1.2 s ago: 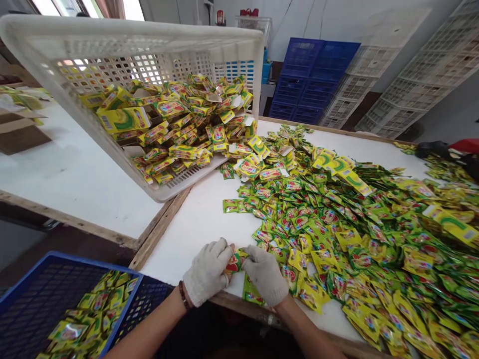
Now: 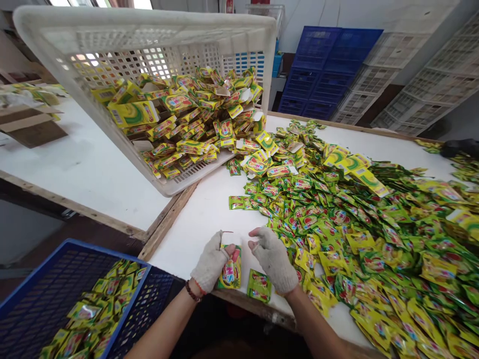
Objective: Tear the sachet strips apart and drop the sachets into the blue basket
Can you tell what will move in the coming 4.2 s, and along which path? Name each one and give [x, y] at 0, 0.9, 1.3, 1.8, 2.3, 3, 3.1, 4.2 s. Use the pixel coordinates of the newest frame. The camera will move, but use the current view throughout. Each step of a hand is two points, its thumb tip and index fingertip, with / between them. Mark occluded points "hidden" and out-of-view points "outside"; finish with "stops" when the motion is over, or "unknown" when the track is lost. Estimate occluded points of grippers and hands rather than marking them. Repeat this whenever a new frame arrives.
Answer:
small yellow-green carton: [231, 268] [246, 275] [246, 276] [248, 278] hidden hidden hidden hidden
bunch of yellow and green sachets: hidden hidden hidden hidden [308, 252] [268, 258] [267, 259] [259, 232]
left hand: [238, 244]/[234, 236] [243, 257]/[244, 243] [250, 251]/[247, 256] [250, 265]/[251, 265] [195, 247]/[195, 253] [260, 251]/[254, 252] [261, 252]/[254, 254] [252, 163]/[252, 166]
right hand: [247, 244]/[248, 239] [258, 260]/[255, 251] [256, 255]/[252, 257] [257, 274]/[250, 262] [307, 252]/[305, 244] [277, 256]/[271, 252] [275, 256]/[267, 253] [262, 230]/[260, 227]

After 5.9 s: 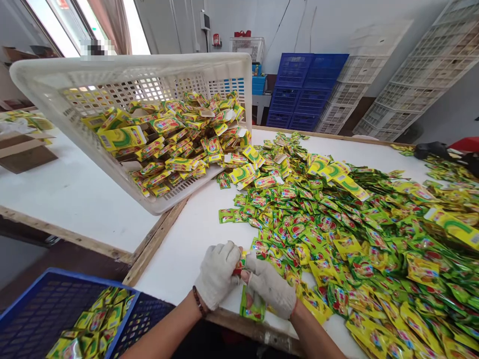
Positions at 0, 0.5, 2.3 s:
small yellow-green carton: [238, 266] [238, 280] hidden
left hand: [237, 268]/[238, 253] [234, 268]/[230, 256] [213, 255]/[216, 258]
right hand: [242, 272]/[243, 277] [251, 264]/[250, 260] [300, 275]/[295, 277]

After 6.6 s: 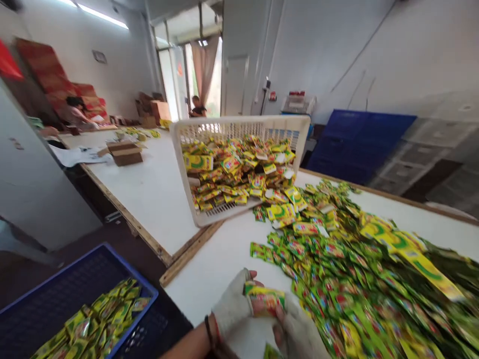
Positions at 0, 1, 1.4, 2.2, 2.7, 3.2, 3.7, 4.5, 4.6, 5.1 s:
small yellow-green carton: [264, 299] [267, 319] [256, 289] [266, 345] [268, 348] [268, 349] hidden hidden hidden hidden
bunch of yellow and green sachets: hidden hidden hidden hidden hidden hidden outside [309, 326] [299, 319] [298, 311]
left hand: [269, 303]/[262, 283] [258, 317]/[260, 299] [257, 288]/[248, 278] [267, 318]/[266, 317] [273, 314]/[268, 320] [265, 328]/[269, 331] unknown
right hand: [275, 307]/[272, 320] [272, 325]/[258, 329] unknown

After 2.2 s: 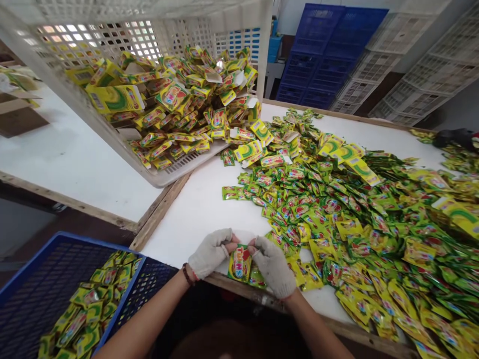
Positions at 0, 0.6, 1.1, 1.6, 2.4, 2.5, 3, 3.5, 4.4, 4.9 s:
small yellow-green carton: hidden hidden hidden hidden hidden hidden hidden hidden [241, 163] [242, 206]
bunch of yellow and green sachets: hidden hidden hidden [299, 262] [272, 238] [265, 237] [263, 232] [256, 229] [273, 207] [266, 211]
right hand: [249, 246]/[248, 247] [251, 244]/[247, 247] [253, 256]/[244, 249] [301, 256]/[299, 261] [279, 240]/[282, 245] [269, 237]/[274, 242] [266, 231]/[272, 241] [261, 229]/[266, 239] [274, 200]/[272, 206] [267, 208]/[265, 205]

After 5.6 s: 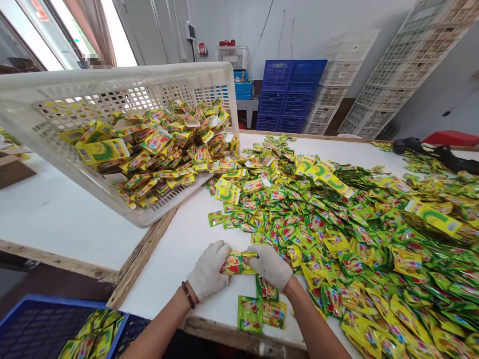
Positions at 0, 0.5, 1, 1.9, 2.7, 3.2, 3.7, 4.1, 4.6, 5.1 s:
small yellow-green carton: [231, 264] [237, 265] [233, 264] [221, 257] [236, 303] [237, 305] [224, 295] hidden hidden hidden
bunch of yellow and green sachets: hidden hidden hidden hidden hidden hidden hidden [296, 256] [303, 263] [255, 264]
left hand: [225, 268]/[230, 255] [223, 272]/[234, 255] [232, 268]/[226, 247] [221, 253]/[215, 250] [230, 278]/[230, 273] [236, 275]/[234, 279] [214, 285]/[218, 287] unknown
right hand: [245, 256]/[245, 259] [248, 265]/[250, 271] [242, 264]/[241, 267] [239, 260]/[241, 261] [244, 275]/[242, 273] [244, 275]/[242, 281] [247, 284]/[242, 276] [290, 258]/[299, 250] [309, 262]/[306, 263] [265, 261]/[267, 267]

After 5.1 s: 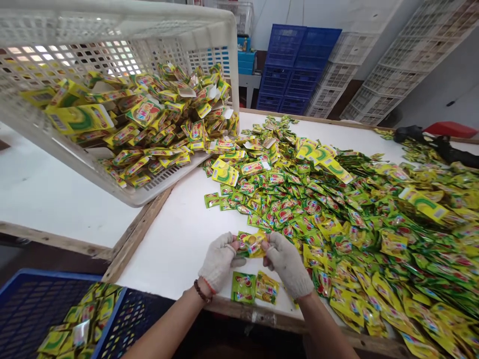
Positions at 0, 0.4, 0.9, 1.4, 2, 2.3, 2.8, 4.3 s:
small yellow-green carton: [225, 176] [225, 176] [228, 173] [223, 226] [226, 247] [230, 248] [232, 253] [234, 258]
bunch of yellow and green sachets: [251, 244] [246, 242] [247, 231] [257, 222] [248, 242] [248, 241] hidden hidden
left hand: [246, 242]/[243, 242] [247, 242]/[238, 240] [221, 184]/[228, 171] [220, 222]/[217, 220] [224, 255]/[226, 240] [226, 259]/[230, 243] [227, 261]/[230, 244] [236, 253]/[230, 248]
right hand: [261, 242]/[262, 248] [253, 241]/[254, 238] [245, 229]/[247, 224] [259, 217]/[259, 224] [248, 236]/[249, 242] [249, 239]/[251, 244] [251, 241]/[250, 249] [241, 250]/[247, 242]

